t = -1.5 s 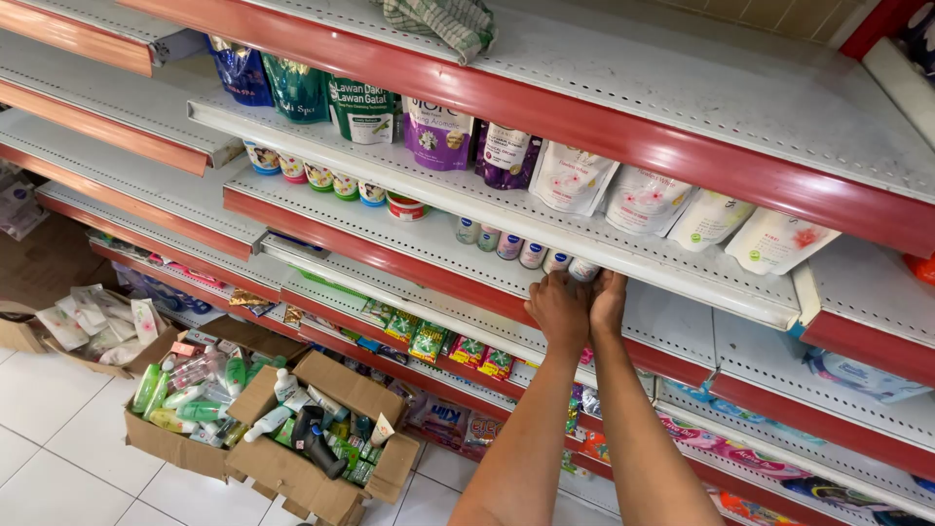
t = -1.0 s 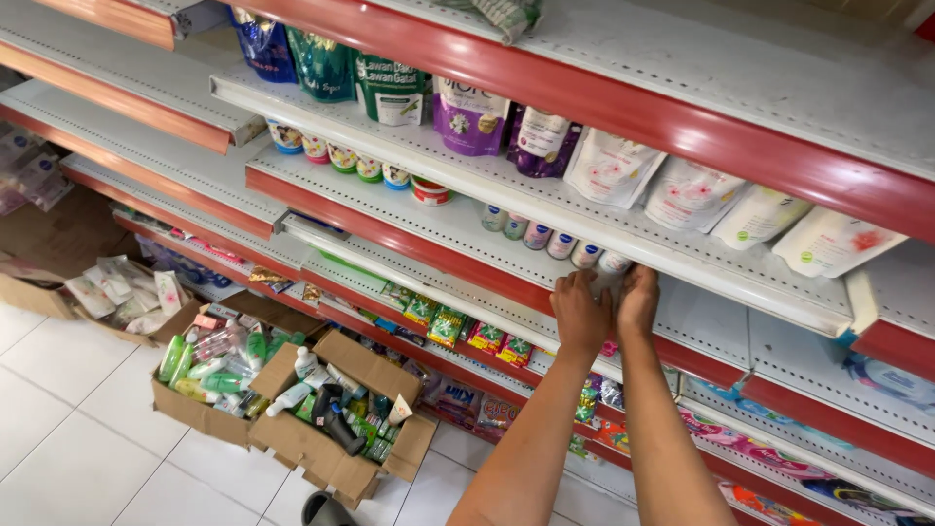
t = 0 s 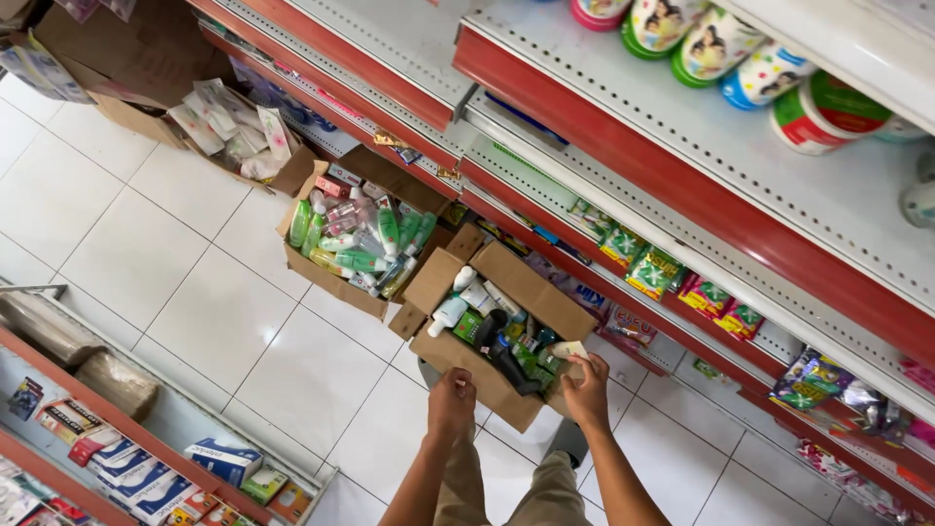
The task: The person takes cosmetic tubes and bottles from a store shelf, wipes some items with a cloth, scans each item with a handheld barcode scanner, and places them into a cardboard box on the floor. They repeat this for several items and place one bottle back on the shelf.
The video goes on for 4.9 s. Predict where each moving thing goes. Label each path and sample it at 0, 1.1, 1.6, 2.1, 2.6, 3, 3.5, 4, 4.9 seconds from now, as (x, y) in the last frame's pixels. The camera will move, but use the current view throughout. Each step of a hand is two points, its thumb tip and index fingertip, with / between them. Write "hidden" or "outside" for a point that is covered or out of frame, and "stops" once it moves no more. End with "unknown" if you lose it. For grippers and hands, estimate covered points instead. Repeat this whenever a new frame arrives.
white Biore tube with blue cap: (478, 298) (474, 289) (454, 285) (545, 336) (620, 298) (651, 342) (573, 329) (503, 358) (630, 373)
green checked cloth: hidden hidden hidden hidden hidden outside (695, 226) (527, 284) (706, 245)
left hand: (469, 381)/(467, 374) (487, 299)/(469, 297) (468, 303)/(466, 304) (510, 307)/(510, 306) (575, 272)/(607, 267) (586, 307)/(651, 292) (522, 295)/(584, 291) (471, 300)/(533, 314) (641, 381)/(634, 332)
right hand: (564, 375)/(570, 356) (514, 391)/(535, 367) (511, 395)/(517, 379) (574, 336)/(565, 321) (653, 309)/(655, 304) unknown

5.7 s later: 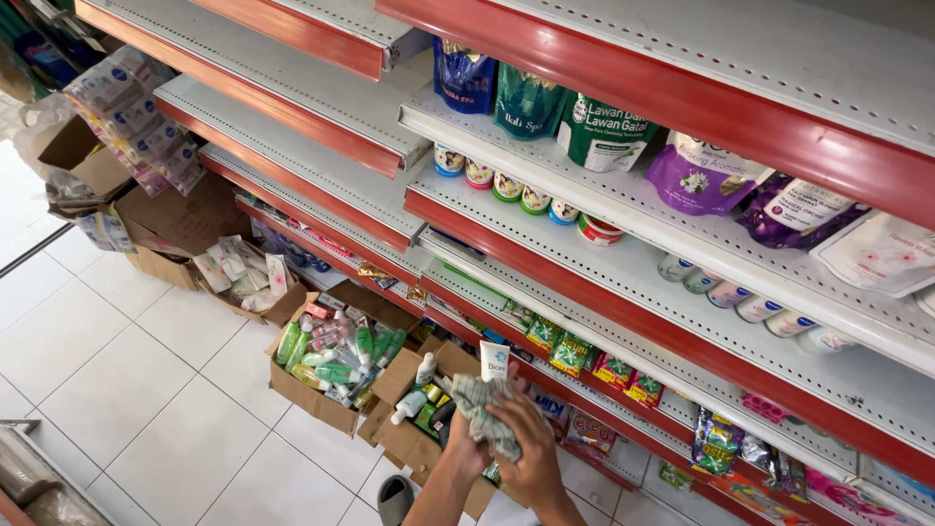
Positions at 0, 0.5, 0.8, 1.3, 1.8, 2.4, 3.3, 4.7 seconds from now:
white Biore tube with blue cap: (494, 370) (493, 387) (482, 378) (467, 374) (403, 415) (398, 400) (451, 383) (403, 394)
green checked cloth: (482, 411) (499, 311) (577, 215) (747, 65) stops
black handheld barcode scanner: (443, 419) (443, 419) (443, 419) (443, 419) (443, 419) (441, 394) (447, 441) (447, 438)
left hand: (479, 382)/(507, 369) (477, 380)/(503, 378) (463, 373)/(493, 369) (451, 375)/(466, 370) (394, 415)/(414, 409) (385, 393)/(408, 399) (437, 372)/(451, 384) (386, 386)/(404, 384)
right hand: (492, 441)/(490, 405) (497, 342)/(500, 311) (543, 255)/(616, 222) (576, 212)/(610, 200) (451, 467)/(464, 443) (452, 442)/(456, 452) (465, 497)/(464, 453) (447, 468)/(464, 447)

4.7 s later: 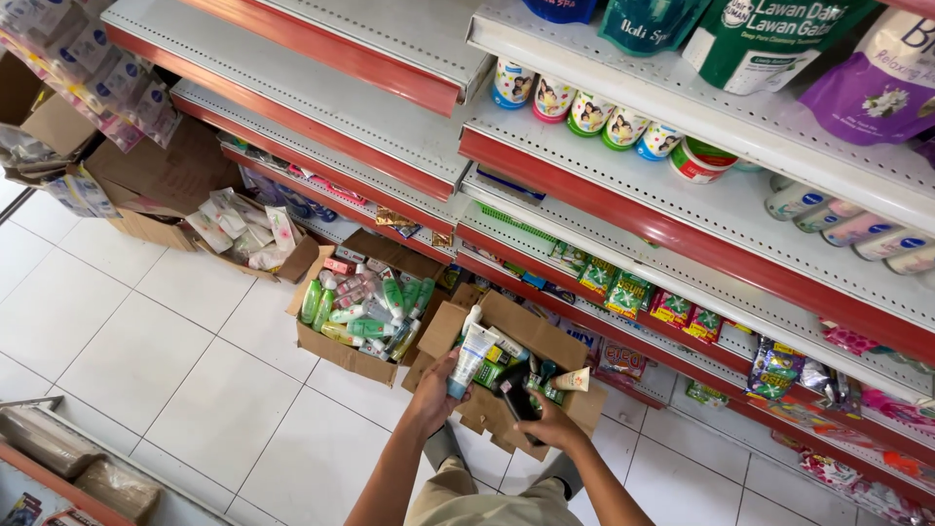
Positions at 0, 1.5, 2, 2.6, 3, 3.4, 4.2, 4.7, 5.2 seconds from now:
white Biore tube with blue cap: (470, 359) (652, 348) (878, 333) (926, 312) outside outside outside stops
black handheld barcode scanner: (519, 397) (500, 393) stops
left hand: (453, 353)/(469, 348) (665, 379)/(658, 351) (867, 367)/(871, 334) (914, 347)/(923, 320) outside outside (934, 360)/outside stops
right hand: (516, 424)/(525, 400) (652, 387)/(655, 363) (852, 370)/(867, 345) (923, 356)/outside outside outside outside outside outside

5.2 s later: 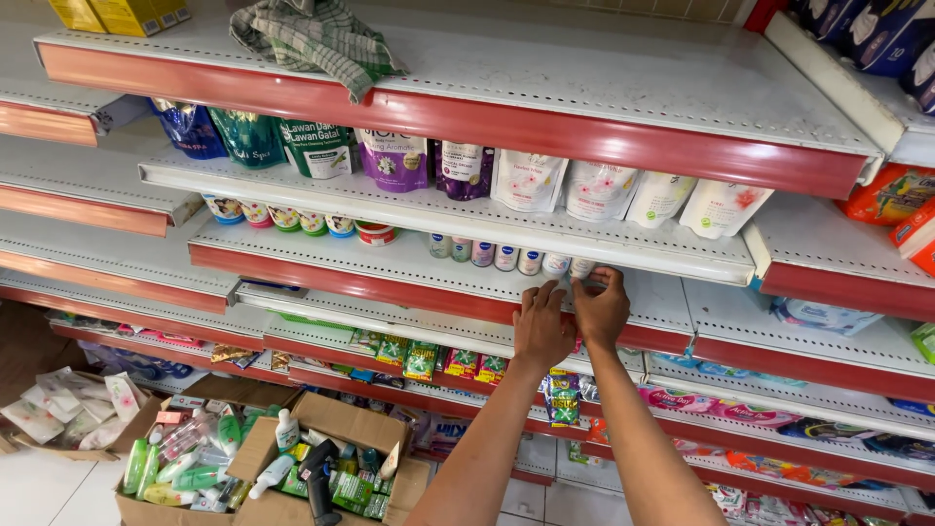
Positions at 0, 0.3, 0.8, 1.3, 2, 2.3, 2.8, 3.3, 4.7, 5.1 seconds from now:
white Biore tube with orange cap: (390, 463) (390, 463) (390, 463) (390, 463) (378, 449) (322, 444) (243, 398) (267, 426) (284, 445) (307, 472)
green checked cloth: (317, 41) (317, 41) (317, 41) (317, 41) (317, 41) (317, 41) (317, 41) (293, 98) (278, 398) (310, 413)
left hand: (566, 328)/(563, 292) (566, 328)/(564, 294) (516, 365)/(524, 341) (349, 513)/(350, 501) (277, 493)/(282, 486) (292, 436)/(312, 442) (185, 388)/(254, 375) (211, 422)/(276, 400) (266, 431)/(290, 421) (297, 458)/(315, 459)
right hand: (575, 279)/(598, 272) (575, 279)/(598, 272) (536, 325)/(551, 327) (389, 476)/(395, 455) (385, 452)/(385, 447) (345, 436)/(343, 435) (266, 305)/(282, 285) (378, 159)/(388, 165) (300, 421)/(307, 396) (317, 443)/(326, 415)

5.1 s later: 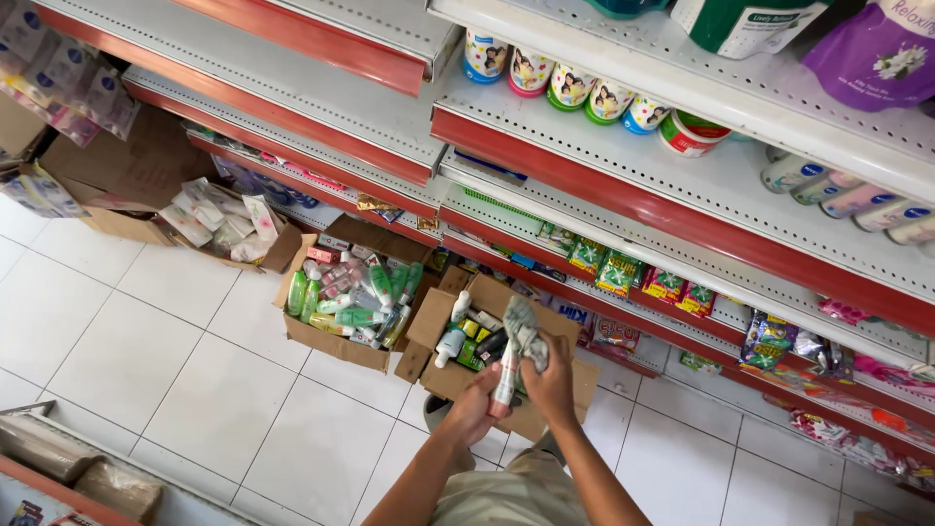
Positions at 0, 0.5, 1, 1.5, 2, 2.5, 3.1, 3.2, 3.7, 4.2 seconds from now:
white Biore tube with orange cap: (505, 380) (471, 373) (442, 373) (441, 342) (488, 333) (514, 340) (506, 338) (494, 333) (469, 349) (448, 384)
green checked cloth: (526, 332) (570, 366) stops
black handheld barcode scanner: (492, 345) (492, 345) (493, 348) (539, 348) (546, 387) (554, 411) (545, 404) (543, 392) (502, 359) (486, 358)
left hand: (494, 364)/(511, 367) (454, 367)/(477, 367) (428, 369)/(450, 358) (426, 336)/(450, 336) (473, 331)/(484, 328) (495, 335)/(506, 335) (488, 334)/(500, 334) (478, 333)/(487, 329) (452, 349)/(462, 345) (435, 385)/(448, 365)
right hand: (527, 360)/(536, 332) (523, 389)/(536, 363) (491, 384)/(513, 359) (541, 379)/(531, 369) (550, 420)/(549, 380) (555, 441)/(549, 408) (548, 436)/(541, 397) (544, 428)/(541, 395) (503, 390)/(506, 345) (493, 394)/(495, 363)

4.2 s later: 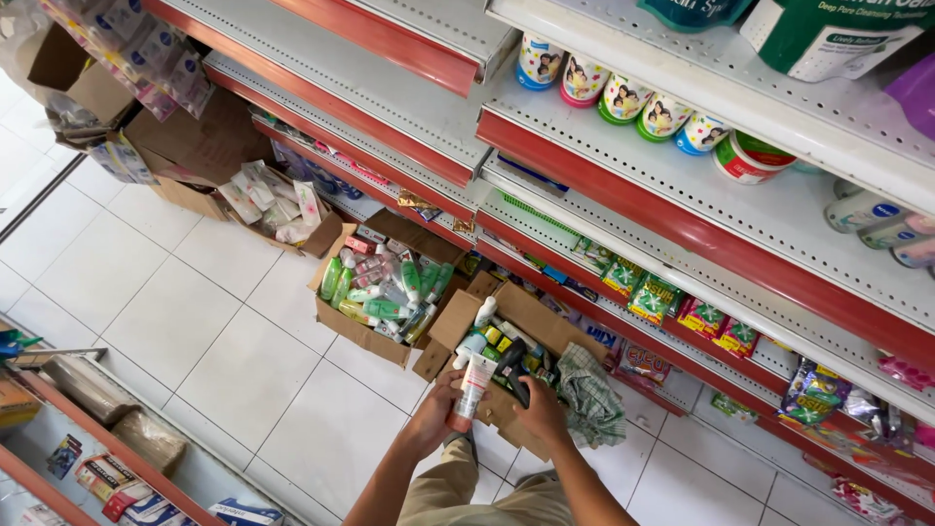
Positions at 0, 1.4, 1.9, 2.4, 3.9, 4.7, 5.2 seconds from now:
white Biore tube with orange cap: (472, 392) outside outside outside outside outside outside
black handheld barcode scanner: (513, 371) (620, 478) hidden hidden hidden hidden hidden
left hand: (458, 390)/(474, 372) outside outside outside outside outside outside
right hand: (515, 408)/(521, 377) outside outside outside outside outside outside

